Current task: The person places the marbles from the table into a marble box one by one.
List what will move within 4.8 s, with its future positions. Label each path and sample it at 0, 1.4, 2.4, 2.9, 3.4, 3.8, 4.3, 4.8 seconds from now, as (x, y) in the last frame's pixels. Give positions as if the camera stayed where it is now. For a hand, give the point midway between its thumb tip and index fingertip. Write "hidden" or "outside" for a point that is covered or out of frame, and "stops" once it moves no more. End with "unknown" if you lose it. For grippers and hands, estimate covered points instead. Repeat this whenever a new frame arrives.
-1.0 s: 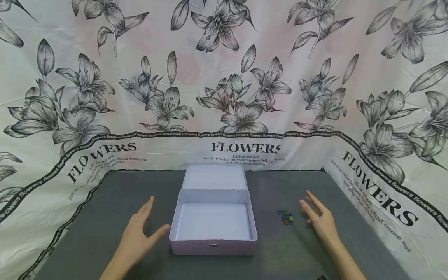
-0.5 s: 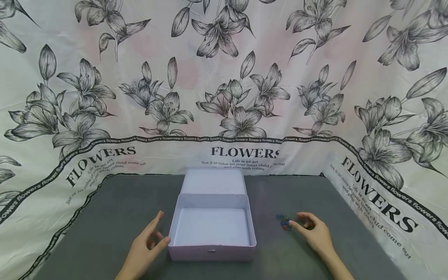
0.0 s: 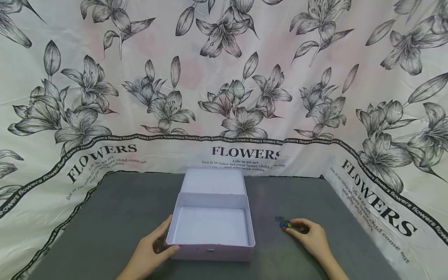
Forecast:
blue glass marble: (289, 222) (277, 201) (219, 176) (201, 184) (194, 193) (190, 209) (195, 231) (195, 231)
right hand: (290, 225) (280, 204) (228, 178) (211, 187) (204, 198) (200, 214) (202, 201) (246, 183)

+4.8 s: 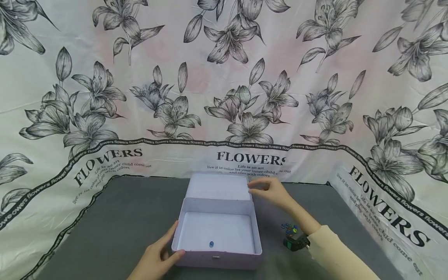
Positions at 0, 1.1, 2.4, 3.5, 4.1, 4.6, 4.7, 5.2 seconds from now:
blue glass marble: hidden (296, 225) (294, 213) (257, 181) (234, 173) (216, 175) (215, 176) (206, 188)
right hand: (252, 188) (299, 223) (298, 213) (262, 182) (238, 175) (220, 179) (217, 181) (207, 195)

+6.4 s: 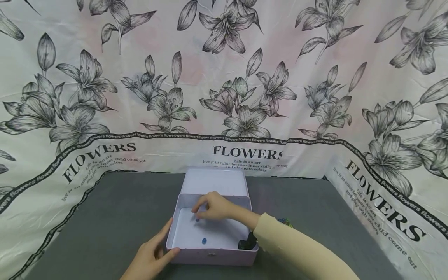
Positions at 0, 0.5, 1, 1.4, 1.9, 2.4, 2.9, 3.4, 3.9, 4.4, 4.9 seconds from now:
yellow glass marble: (290, 226) (290, 226) (290, 226) (290, 226) (290, 226) (289, 225) (287, 224) (287, 221) (284, 203) (281, 178) (254, 175)
right hand: (199, 213) (220, 186) (261, 188) (284, 201) (296, 215) (293, 222) (291, 225) (292, 220) (288, 205) (284, 178) (258, 174)

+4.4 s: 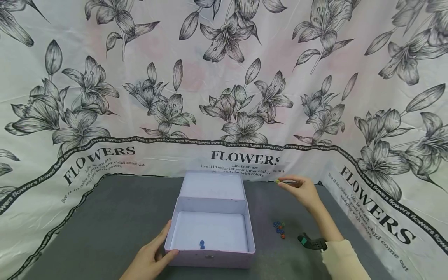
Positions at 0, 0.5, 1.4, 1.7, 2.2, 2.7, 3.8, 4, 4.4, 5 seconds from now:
yellow glass marble: (277, 181) (252, 178) (200, 183) (193, 194) (190, 207) (189, 229) (201, 240) stops
right hand: (281, 181) (256, 178) (205, 183) (198, 194) (194, 207) (193, 227) (249, 189) (267, 197) (285, 215) (286, 222)

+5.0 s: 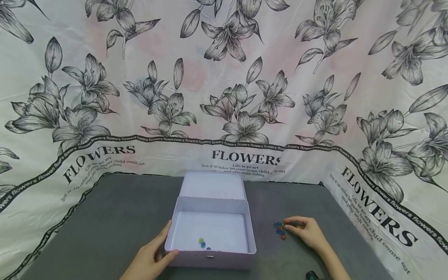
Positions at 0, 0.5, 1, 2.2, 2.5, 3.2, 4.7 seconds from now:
green glass marble: (283, 225) (282, 224) (281, 214) (221, 174) (203, 187) (193, 213) (204, 242)
right hand: (286, 223) (285, 224) (285, 212) (225, 174) (208, 186) (198, 212) (278, 201)

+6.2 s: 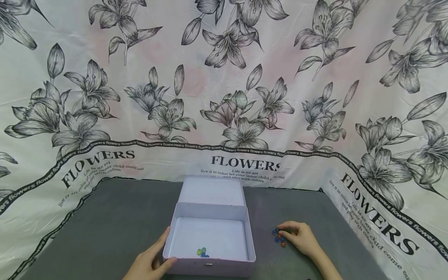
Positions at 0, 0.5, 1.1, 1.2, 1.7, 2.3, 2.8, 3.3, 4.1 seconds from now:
blue glass marble: (277, 230) (276, 229) (277, 218) (275, 213) (269, 186) (244, 178) (214, 178) (202, 191) (191, 220)
right hand: (280, 230) (279, 230) (281, 218) (279, 213) (273, 186) (249, 178) (219, 177) (207, 191) (197, 219)

